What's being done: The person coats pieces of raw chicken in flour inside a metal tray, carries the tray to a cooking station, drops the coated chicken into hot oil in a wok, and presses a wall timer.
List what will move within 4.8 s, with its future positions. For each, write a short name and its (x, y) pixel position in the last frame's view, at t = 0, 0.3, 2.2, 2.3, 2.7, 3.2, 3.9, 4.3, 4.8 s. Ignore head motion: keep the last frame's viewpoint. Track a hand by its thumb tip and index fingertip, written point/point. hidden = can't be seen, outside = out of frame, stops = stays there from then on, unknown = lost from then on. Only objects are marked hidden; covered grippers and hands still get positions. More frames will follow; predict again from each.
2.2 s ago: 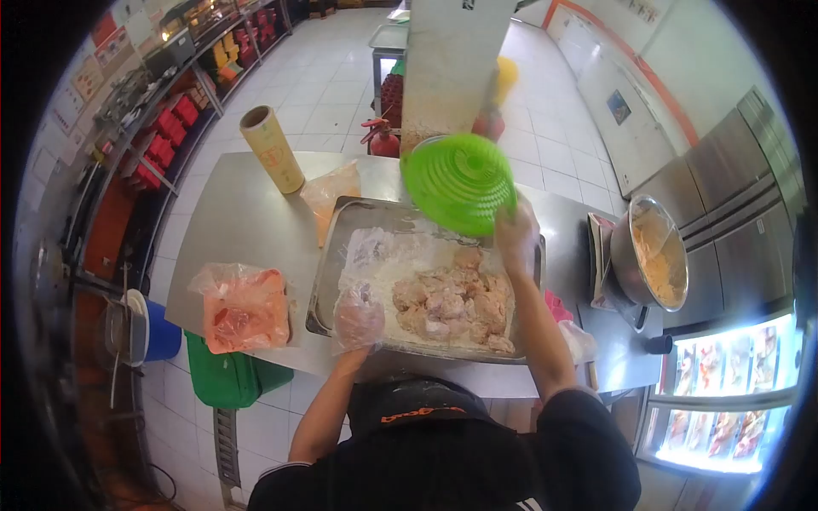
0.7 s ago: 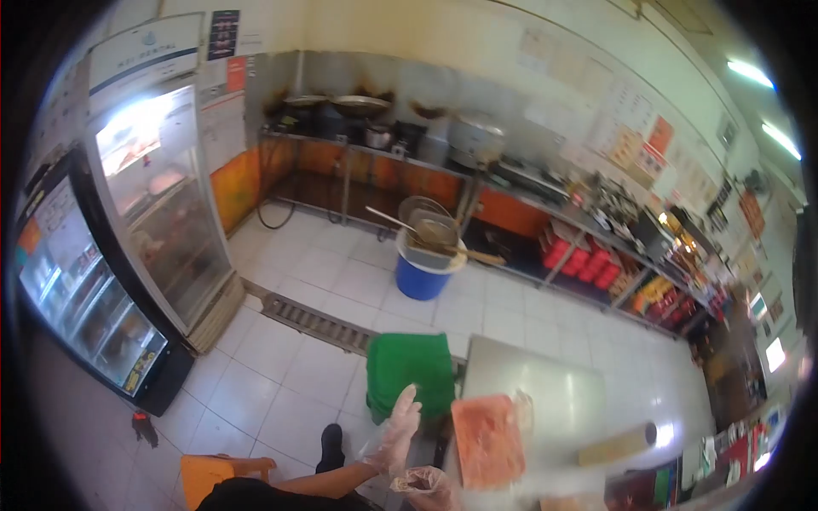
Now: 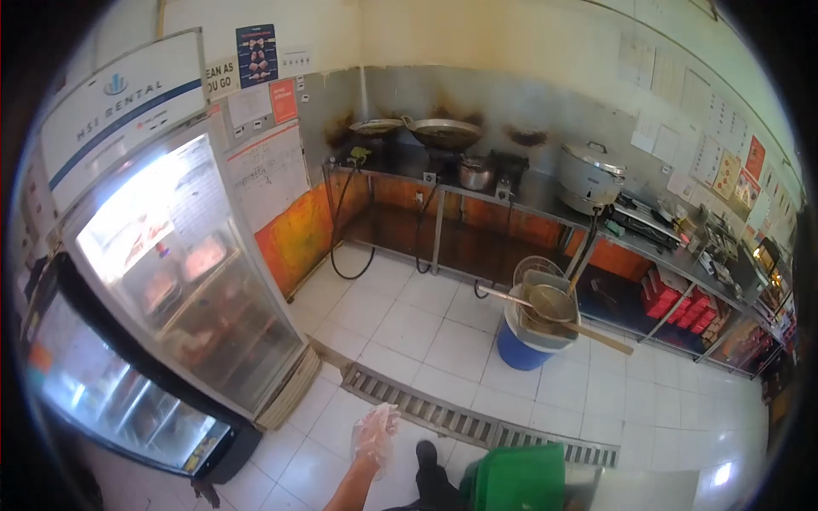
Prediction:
small wire mesh skimmer: hidden hidden (464, 137) (467, 138) (469, 136) (467, 136) (464, 116) (454, 129) (422, 121)

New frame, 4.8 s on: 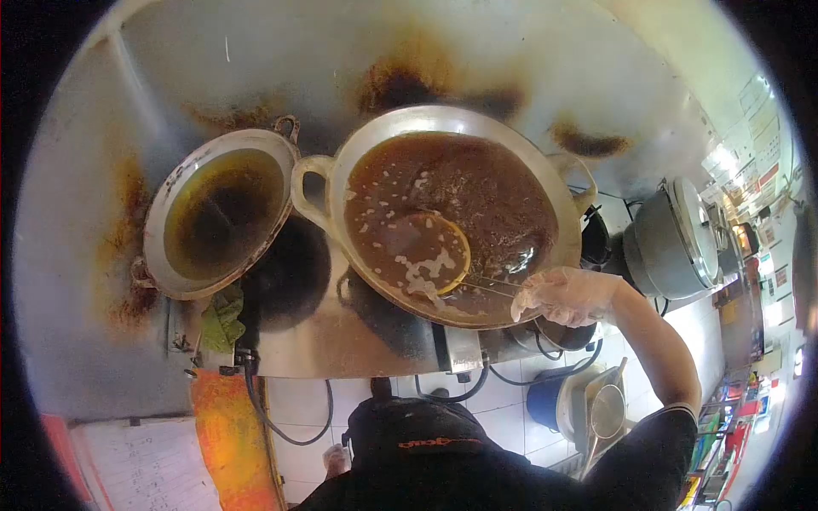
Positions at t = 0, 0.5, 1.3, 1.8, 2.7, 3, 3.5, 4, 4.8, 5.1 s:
small wire mesh skimmer: (427, 253) (413, 176) (492, 173) (433, 183) (411, 137) (476, 193) (580, 218) (600, 298) (610, 304) (590, 316)
left hand: (344, 448)/(342, 453) (342, 446)/(339, 451) (343, 441)/(339, 446) (344, 442)/(341, 447) (343, 440)/(339, 444) (345, 435)/(339, 438) (365, 438)/(357, 441) (376, 432)/(372, 433) (361, 403)/(357, 404) (367, 401)/(360, 399)
right hand: (531, 300)/(523, 314) (519, 247)/(509, 266) (545, 230)/(548, 225) (493, 233)/(493, 237) (527, 219)/(514, 239) (564, 262)/(556, 285) (629, 322)/(618, 323) (622, 368)/(628, 353) (621, 385)/(629, 369) (593, 376)/(589, 372)

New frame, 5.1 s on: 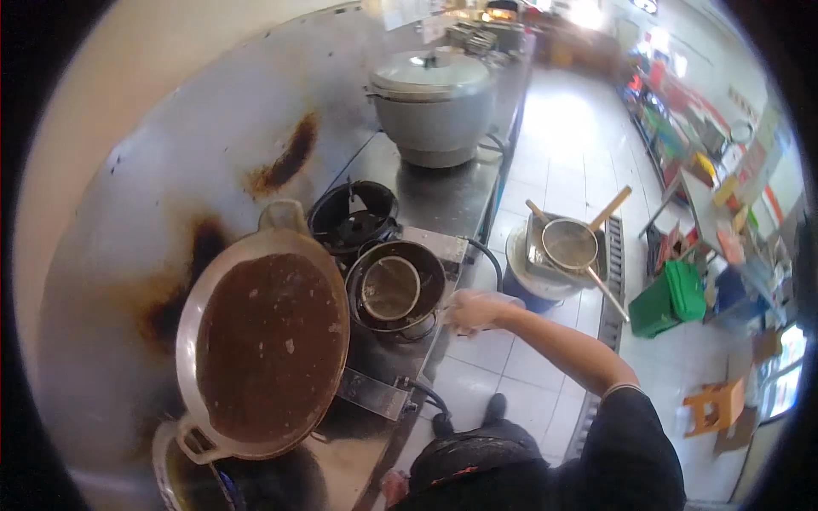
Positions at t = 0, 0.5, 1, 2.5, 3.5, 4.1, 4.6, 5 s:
left hand: (406, 476)/(402, 479) (487, 409)/(478, 410) (674, 326)/(670, 333) (786, 274)/(784, 277) (783, 276)/(782, 276) (797, 246)/(795, 246) (773, 244)/(771, 244) (773, 243)/(771, 242)
right hand: (449, 319)/(451, 314) (628, 366)/(622, 364) (725, 354)/(721, 352) (790, 308)/(788, 310) (786, 292)/(786, 293) (791, 262)/(789, 263) (791, 250)/(792, 245) (788, 248)/(789, 244)

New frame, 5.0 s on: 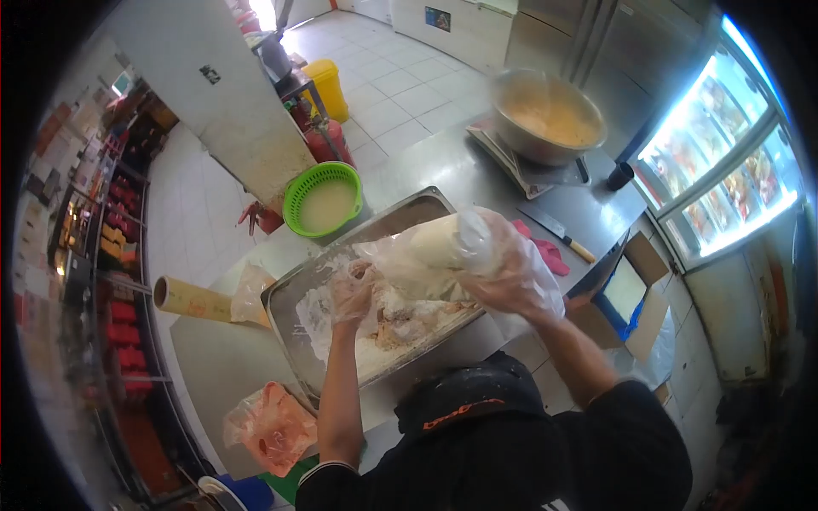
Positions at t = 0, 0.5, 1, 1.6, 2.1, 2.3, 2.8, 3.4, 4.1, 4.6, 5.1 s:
clear plastic bag of flour: (435, 252) (429, 247) (425, 224) (397, 242) (380, 299) (405, 293) (385, 283) (392, 282) (488, 251) (429, 284) (401, 299)
left hand: (378, 268)/(375, 264) (376, 243)/(375, 241) (384, 232)/(385, 230) (361, 255)/(358, 252) (358, 299)/(349, 281) (365, 299)/(359, 291) (355, 306)/(349, 299) (362, 297)/(355, 294) (421, 251)/(417, 249) (373, 308)/(369, 305) (346, 326)/(343, 326)
right hand: (454, 276)/(463, 218) (436, 265)/(452, 219) (433, 234)/(451, 198) (403, 256)/(415, 214) (413, 304)/(420, 259) (433, 305)/(451, 262) (416, 310)/(423, 268) (430, 289)/(433, 249) (512, 283)/(507, 260) (457, 300)/(450, 281) (414, 312)/(405, 298)

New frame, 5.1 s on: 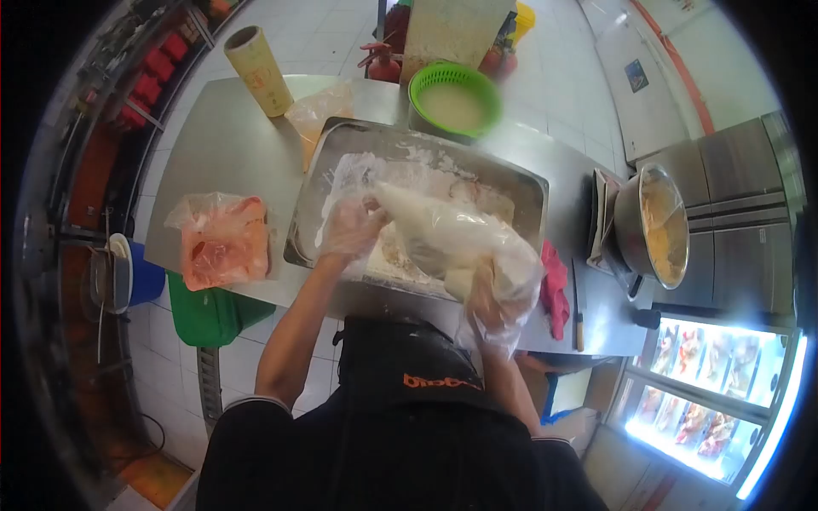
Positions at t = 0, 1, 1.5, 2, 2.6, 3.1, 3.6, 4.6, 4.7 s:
clear plastic bag of flour: (460, 240) (559, 259) (591, 291) (567, 289) stops
pile of raw chicken pieces: (409, 255) (409, 255) (409, 255) (409, 255) (426, 232) (441, 247) (431, 230) (422, 247) (419, 251)
left hand: (394, 217)/(386, 212) (621, 234)/(617, 231) (657, 296)/(644, 281) (590, 287)/(584, 282) (382, 208)/(375, 202) (407, 196)/(416, 208) (411, 174)/(420, 181) (382, 219)/(371, 218) (374, 234)/(362, 226)
right hand: (486, 267)/(492, 250) (561, 301)/(545, 291) (588, 319)/(573, 313) (530, 334)/(524, 341) (450, 209)/(479, 201) (505, 211)/(495, 225) (491, 212)/(486, 219) (462, 247)/(463, 216) (476, 255)/(477, 223)

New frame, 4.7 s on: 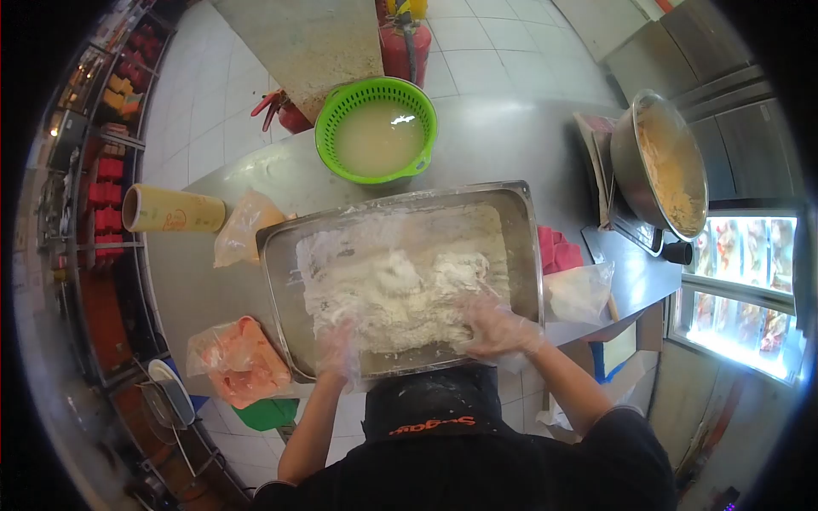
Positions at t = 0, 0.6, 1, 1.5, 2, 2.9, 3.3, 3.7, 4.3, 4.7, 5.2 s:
pile of raw chicken pieces: (415, 303) (437, 298) (423, 306) (423, 282) (416, 303) (429, 306) (429, 292) (417, 299) (420, 305) (422, 306) (420, 285)
left hand: (360, 329)/(347, 318) (386, 287)/(413, 290) (379, 309)/(377, 290) (364, 247)/(364, 248) (338, 298)/(349, 291) (382, 283)/(403, 284) (354, 252)/(358, 258) (363, 232)/(380, 234) (342, 283)/(337, 289) (379, 281)/(410, 288) (345, 271)/(337, 269)
right hand: (464, 333)/(453, 298) (440, 267)/(435, 270) (454, 302)/(455, 299) (428, 240)/(422, 236) (439, 325)/(426, 293) (437, 290)/(438, 285) (467, 248)/(471, 246) (386, 234)/(386, 236) (487, 308)/(500, 310) (456, 289)/(434, 298) (473, 297)/(487, 289)

